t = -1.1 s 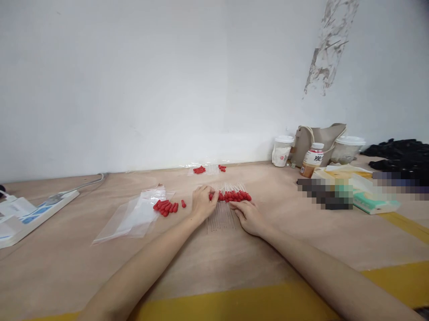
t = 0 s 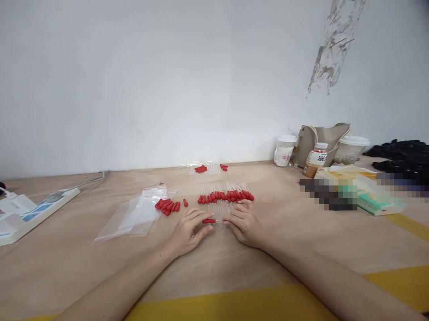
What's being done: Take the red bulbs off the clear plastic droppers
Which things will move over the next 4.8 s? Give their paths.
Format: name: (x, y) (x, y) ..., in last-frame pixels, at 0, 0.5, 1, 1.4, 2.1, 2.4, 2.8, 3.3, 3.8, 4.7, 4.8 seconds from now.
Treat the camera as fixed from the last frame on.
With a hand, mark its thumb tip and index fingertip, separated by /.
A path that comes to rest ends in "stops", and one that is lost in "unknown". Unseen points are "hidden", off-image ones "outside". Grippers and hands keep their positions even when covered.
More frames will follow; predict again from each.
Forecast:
red rubber bulb: (209, 221) (201, 223) (171, 195) (171, 198) hidden hidden hidden hidden hidden hidden hidden
clear dropper tube: (223, 221) (230, 220) (239, 205) (232, 212) hidden hidden hidden hidden hidden hidden hidden
red rubber bulb: (199, 201) (199, 201) (199, 201) (199, 201) (199, 201) (199, 200) (200, 208) (209, 223) (198, 222) (171, 197) (172, 199)
clear dropper tube: hidden hidden hidden hidden hidden hidden (208, 197) (223, 223) (231, 217) (236, 209) (234, 212)
left hand: (211, 227)/(214, 216) (200, 223)/(200, 229) (169, 199)/(172, 191) (174, 202)/(174, 197) (192, 205)/(189, 203) (201, 196)/(197, 200) (198, 212)/(197, 212) (210, 225)/(213, 218) (201, 224)/(202, 230) (173, 200)/(171, 196) (175, 201)/(174, 198)
right hand: (227, 222)/(223, 221) (238, 216)/(236, 221) (246, 208)/(241, 207) (233, 217)/(233, 212) (241, 207)/(234, 203) (242, 207)/(235, 204) (236, 210)/(235, 194) (228, 221)/(224, 222) (234, 220)/(237, 227) (240, 209)/(237, 211) (237, 212)/(236, 211)

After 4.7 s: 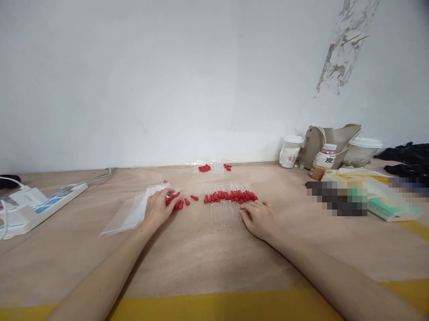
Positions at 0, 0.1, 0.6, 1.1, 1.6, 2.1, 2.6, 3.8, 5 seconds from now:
red rubber bulb: (206, 200) (206, 200) (206, 200) (205, 197) (201, 211) (212, 220) (215, 224) (169, 193) hidden
clear dropper tube: hidden hidden hidden hidden (220, 212) (225, 221) (225, 225) (244, 206) (244, 213)
left hand: (176, 198)/(175, 194) (179, 199)/(177, 196) (186, 206)/(185, 201) (209, 201)/(203, 198) (194, 212)/(197, 211) (207, 221)/(209, 220) (216, 227)/(216, 228) (167, 196)/(167, 188) (179, 197)/(178, 196)
right hand: (243, 209)/(240, 211) (240, 212)/(239, 212) (237, 214)/(238, 208) (244, 205)/(243, 208) (241, 213)/(238, 195) (227, 223)/(222, 219) (227, 225)/(224, 226) (253, 209)/(247, 208) (244, 205)/(241, 205)

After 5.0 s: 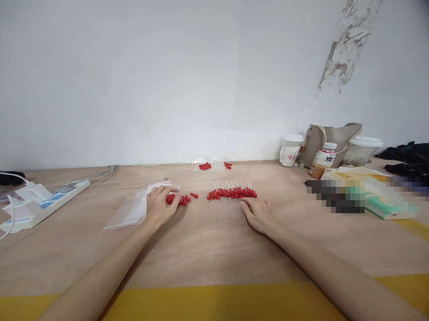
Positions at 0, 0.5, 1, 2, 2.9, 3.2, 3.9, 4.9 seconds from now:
red rubber bulb: (209, 196) (212, 193) (206, 193) (208, 220) (211, 226) (207, 221) (164, 185) hidden
clear dropper tube: hidden hidden (214, 184) (221, 221) (222, 226) (223, 223) (211, 214) hidden
left hand: (180, 194)/(179, 194) (218, 195)/(212, 194) (202, 194)/(201, 198) (210, 222)/(211, 221) (202, 223)/(209, 228) (193, 218)/(201, 223) (165, 187)/(163, 182) (183, 195)/(178, 200)
right hand: (243, 203)/(241, 202) (252, 198)/(247, 200) (249, 198)/(246, 197) (229, 221)/(227, 223) (235, 224)/(233, 227) (238, 220)/(236, 224) (211, 207)/(212, 211) (231, 197)/(231, 201)

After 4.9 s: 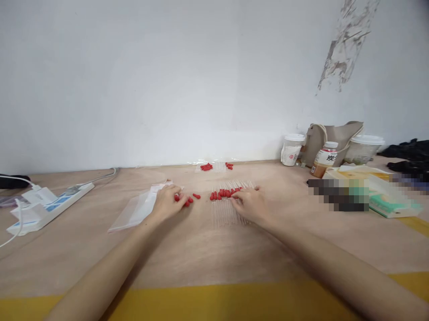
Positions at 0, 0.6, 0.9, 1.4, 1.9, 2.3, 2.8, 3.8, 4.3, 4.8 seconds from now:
red rubber bulb: hidden (208, 194) (199, 203) (206, 213) (207, 216) (208, 222) (173, 190) (170, 189) hidden hidden
clear dropper tube: hidden hidden (209, 194) (218, 212) (216, 216) (218, 222) (220, 205) (211, 212) hidden hidden
red rubber bulb: hidden hidden (214, 196) (214, 196) (214, 196) (214, 196) (214, 196) (214, 196) (214, 196) (203, 193)
left hand: (185, 195)/(181, 200) (210, 194)/(206, 199) (194, 206)/(195, 207) (197, 216)/(202, 214) (209, 218)/(209, 219) (210, 222)/(205, 227) (172, 192)/(176, 189) (172, 187)/(173, 189) (211, 195)/(207, 198) (202, 196)/(200, 197)
right hand: (233, 197)/(233, 201) (253, 200)/(250, 203) (242, 203)/(241, 193) (224, 212)/(218, 207) (221, 216)/(220, 218) (224, 220)/(223, 224) (228, 207)/(224, 209) (200, 219)/(209, 215) (244, 194)/(250, 205) (242, 198)/(243, 201)

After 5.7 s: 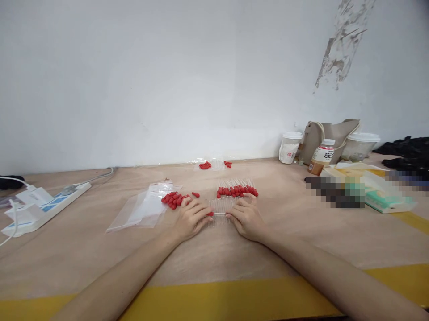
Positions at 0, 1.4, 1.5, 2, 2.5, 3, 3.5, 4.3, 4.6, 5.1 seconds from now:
red rubber bulb: (210, 214) (175, 181) (174, 183) (172, 191) hidden hidden hidden hidden hidden hidden
clear dropper tube: (220, 214) (208, 211) (207, 212) (206, 212) (206, 211) hidden hidden hidden hidden hidden
red rubber bulb: hidden hidden hidden hidden hidden (220, 190) (213, 185) (211, 213) (212, 217) (202, 216)
clear dropper tube: hidden hidden hidden hidden hidden hidden (221, 174) (224, 214) (222, 217) (231, 214)
left hand: (211, 218)/(214, 210) (176, 181)/(174, 176) (178, 185)/(176, 181) (179, 192)/(175, 192) (179, 185)/(177, 186) (225, 193)/(218, 193) (211, 187)/(208, 190) (207, 217)/(210, 210) (212, 218)/(211, 219) (202, 216)/(205, 219)
right hand: (229, 213)/(227, 216) (206, 206)/(207, 212) (205, 211)/(205, 216) (196, 227)/(205, 222) (196, 222)/(204, 214) (245, 195)/(247, 201) (243, 198)/(244, 202) (228, 215)/(224, 214) (228, 216)/(226, 219) (237, 213)/(238, 219)

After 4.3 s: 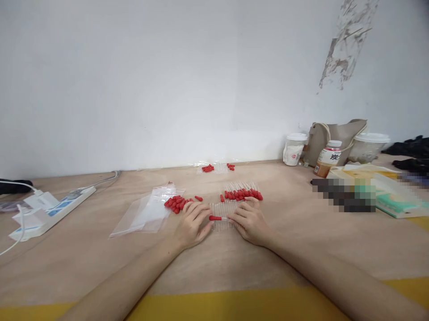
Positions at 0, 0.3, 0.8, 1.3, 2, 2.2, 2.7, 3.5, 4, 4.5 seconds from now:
red rubber bulb: (215, 218) (216, 222) (206, 220) (180, 192) (178, 196) hidden hidden hidden hidden hidden
clear dropper tube: (228, 218) (226, 222) (235, 218) (224, 205) (210, 216) (209, 217) hidden hidden hidden hidden
clear dropper with red bulb: (223, 197) (223, 197) (223, 197) (223, 197) (223, 197) (223, 197) (223, 197) (212, 188) (215, 215) (220, 221)
left hand: (211, 222)/(214, 214) (216, 223)/(215, 223) (206, 220)/(209, 224) (176, 195)/(179, 187) (184, 198)/(182, 199) (184, 197)/(182, 199) (196, 197)/(194, 200) (213, 191)/(209, 196) (208, 216)/(207, 217) (216, 222)/(216, 221)
right hand: (232, 219)/(228, 218) (232, 221)/(230, 224) (242, 218)/(243, 224) (232, 208)/(227, 207) (198, 230)/(205, 223) (196, 238)/(207, 224) (240, 200)/(242, 206) (253, 199)/(252, 203) (236, 221)/(230, 208) (233, 221)/(230, 223)

